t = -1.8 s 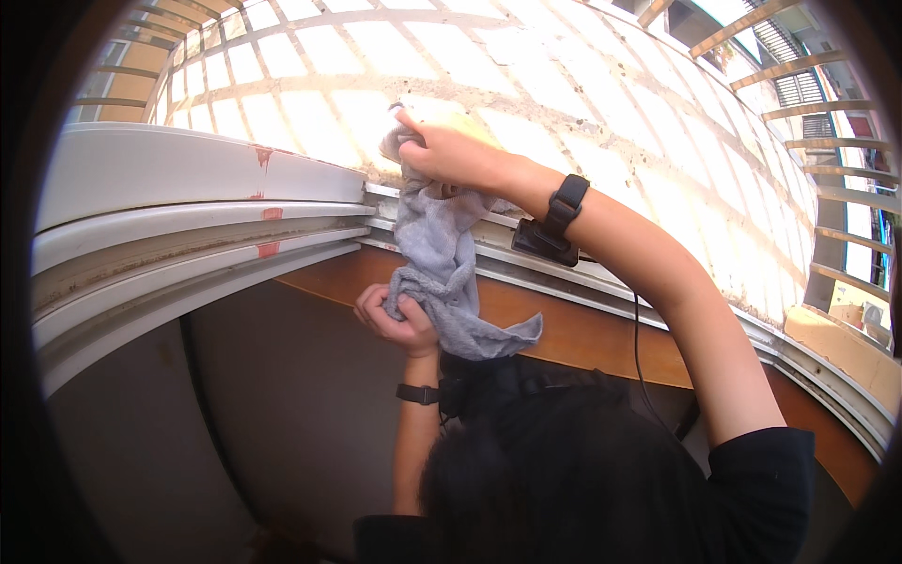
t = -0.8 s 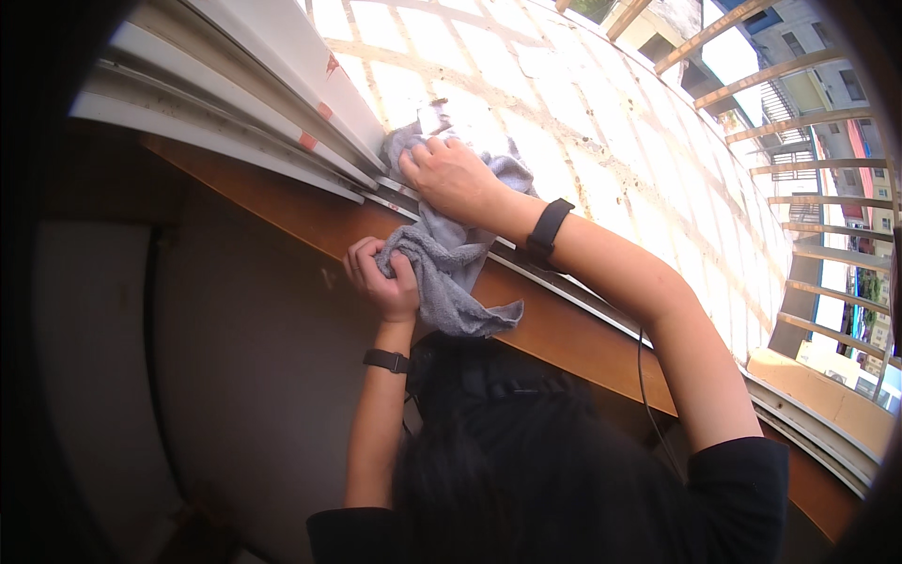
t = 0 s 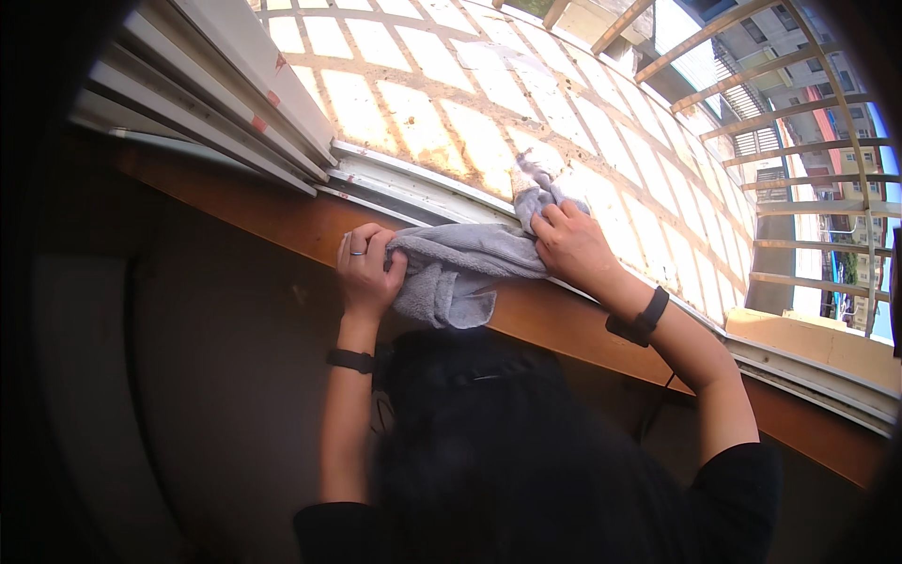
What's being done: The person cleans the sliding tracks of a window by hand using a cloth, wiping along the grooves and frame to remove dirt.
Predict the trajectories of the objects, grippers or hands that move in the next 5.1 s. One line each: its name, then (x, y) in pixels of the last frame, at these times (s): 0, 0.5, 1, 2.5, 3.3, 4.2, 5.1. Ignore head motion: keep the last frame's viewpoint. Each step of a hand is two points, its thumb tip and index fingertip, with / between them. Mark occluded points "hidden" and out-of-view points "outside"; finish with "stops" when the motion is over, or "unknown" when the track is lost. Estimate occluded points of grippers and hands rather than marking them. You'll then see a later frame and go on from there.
gray cleaning cloth: (472, 255) (406, 230) (401, 247) (496, 273) (579, 295) (608, 302) (650, 329)
left hand: (393, 248)/(389, 236) (339, 228)/(330, 216) (370, 235)/(361, 223) (393, 243)/(393, 231) (547, 253)/(553, 239) (586, 268)/(585, 259) (643, 310)/(650, 295)
right hand: (542, 238)/(534, 223) (428, 204)/(422, 191) (406, 219)/(410, 202) (563, 267)/(575, 275) (611, 290)/(615, 296) (624, 310)/(631, 307) (662, 323)/(664, 325)

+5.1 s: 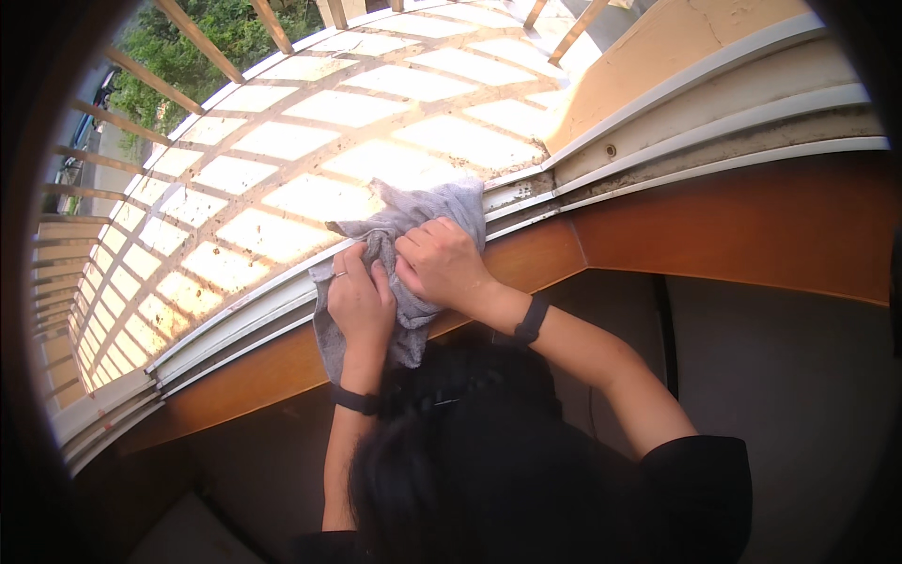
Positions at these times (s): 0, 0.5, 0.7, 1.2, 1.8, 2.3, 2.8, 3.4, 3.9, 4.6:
gray cleaning cloth: (399, 275) (453, 256) (458, 237) (430, 235) (431, 246) (460, 259) (474, 260) (472, 267) stops
left hand: (377, 265)/(363, 247) (399, 253)/(382, 236) (367, 257)/(355, 236) (392, 164)/(376, 128) (449, 120)/(467, 119) (495, 166)/(496, 149) (538, 171)/(516, 150) (524, 181)/(501, 157) (540, 177)/(519, 150) (537, 172)/(512, 149)
right hand: (405, 258)/(411, 256) (530, 150)/(512, 158) (526, 115)/(515, 101) (462, 115)/(440, 70) (438, 232)/(480, 194) (518, 243)/(500, 249) (538, 237)/(523, 243) (523, 238)/(516, 244) (530, 236)/(524, 241) (519, 241)/(517, 236)

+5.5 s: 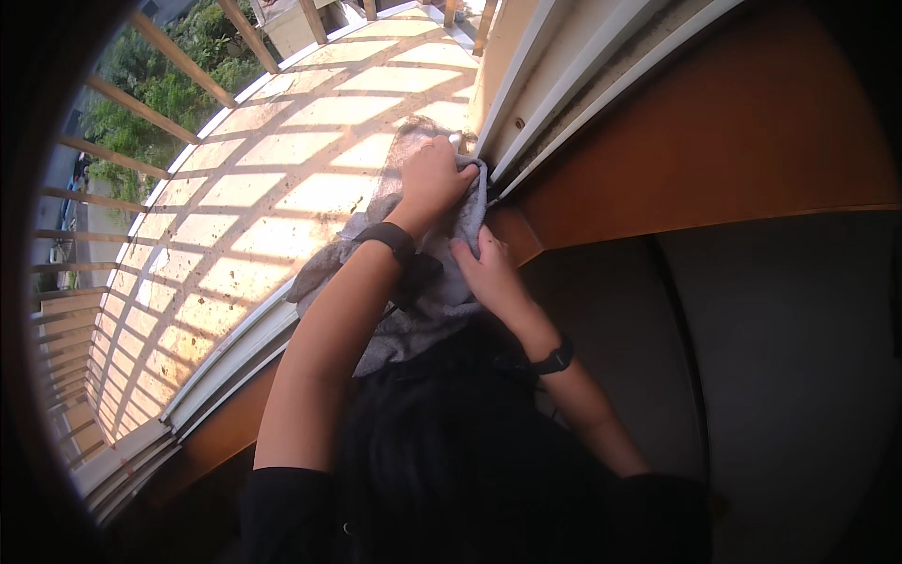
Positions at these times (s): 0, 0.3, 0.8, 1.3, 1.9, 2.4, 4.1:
left hand: (472, 170)/(444, 155) (485, 170)/(461, 150) (459, 174)/(443, 155) (450, 184)/(466, 171) (464, 200)/(485, 168) (474, 198)/(481, 179) (485, 207)/(488, 188)
right hand: (453, 241)/(461, 234) (470, 235)/(474, 228) (459, 235)/(462, 227) (461, 246)/(465, 237) (491, 238)/(488, 240) (487, 233)/(483, 222) (486, 231)/(488, 215)

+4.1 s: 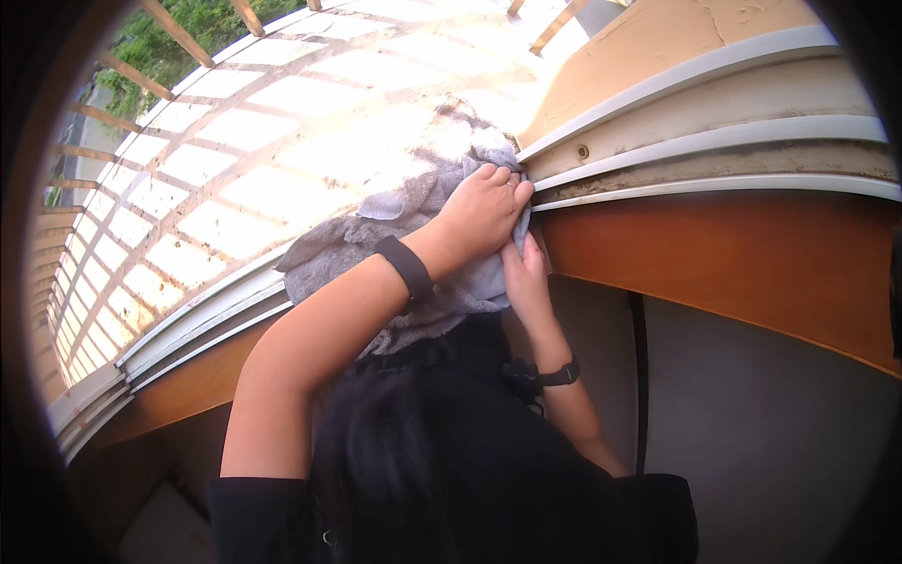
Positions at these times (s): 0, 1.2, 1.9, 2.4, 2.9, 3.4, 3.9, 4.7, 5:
gray cleaning cloth: (440, 282) (432, 284) (424, 277) (404, 268) (384, 256) (398, 259) (395, 260) (394, 246) (391, 232)
left hand: (505, 212)/(513, 193) (497, 210)/(501, 198) (491, 209)/(499, 197) (389, 215)/(416, 175) (380, 185)/(396, 173) (436, 209)/(471, 204) (439, 206)/(457, 201) (394, 143)/(402, 134) (365, 110)/(370, 102)
right hand: (500, 236)/(503, 219) (494, 242)/(494, 224) (489, 244)/(490, 234) (435, 265)/(440, 248) (409, 274)/(423, 267) (451, 263)/(459, 266) (448, 259)/(453, 256) (426, 235)/(431, 219) (415, 223)/(419, 199)

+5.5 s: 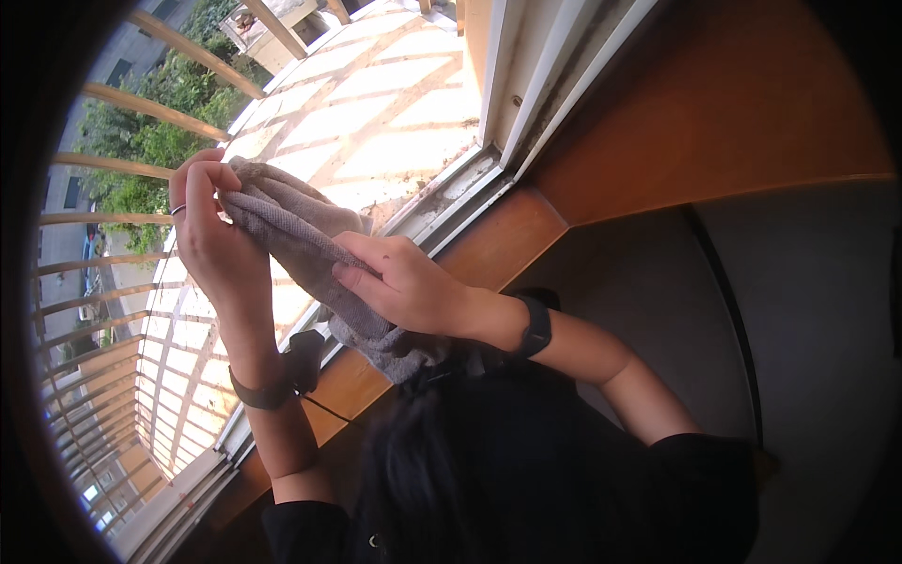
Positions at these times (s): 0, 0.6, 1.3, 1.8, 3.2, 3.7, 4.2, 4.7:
gray cleaning cloth: (331, 265) (418, 273) (411, 277) (410, 286) (395, 275) (383, 272) (400, 287) (396, 289)
left hand: (246, 186)/(240, 181) (433, 212)/(452, 171) (419, 215)/(456, 194) (412, 222)/(431, 210) (372, 173)/(377, 166) (332, 193)/(338, 180) (408, 218)/(433, 202) (418, 217)/(447, 200)
right hand: (342, 273)/(344, 263) (452, 276)/(472, 278) (452, 276)/(471, 279) (455, 275)/(471, 275) (422, 258)/(440, 254) (416, 291)/(411, 273) (425, 305)/(438, 297) (428, 290)/(449, 289)

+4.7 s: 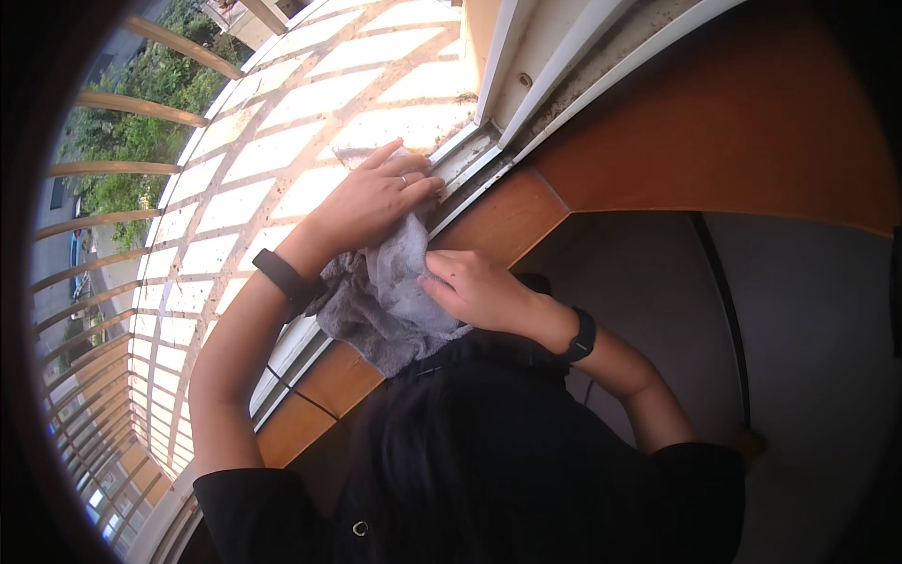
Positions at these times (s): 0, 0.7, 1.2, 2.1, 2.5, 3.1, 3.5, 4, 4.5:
gray cleaning cloth: (386, 279) (387, 270) (381, 263) (358, 259) (216, 282) (371, 273) (394, 274) (406, 284) (399, 274)
left hand: (408, 200)/(440, 181) (336, 190)/(346, 134) (326, 186)/(335, 168) (287, 208)/(286, 196) (127, 302)/(118, 292) (339, 188)/(346, 173) (390, 204)/(425, 187) (408, 190)/(433, 171) (336, 173)/(329, 154)
right hand: (421, 280)/(443, 278) (405, 242)/(404, 225) (404, 252)/(407, 237) (399, 283)/(382, 251) (270, 357)/(237, 316) (395, 289)/(407, 283) (429, 267)/(440, 261) (450, 264)/(466, 259) (443, 251)/(441, 229)

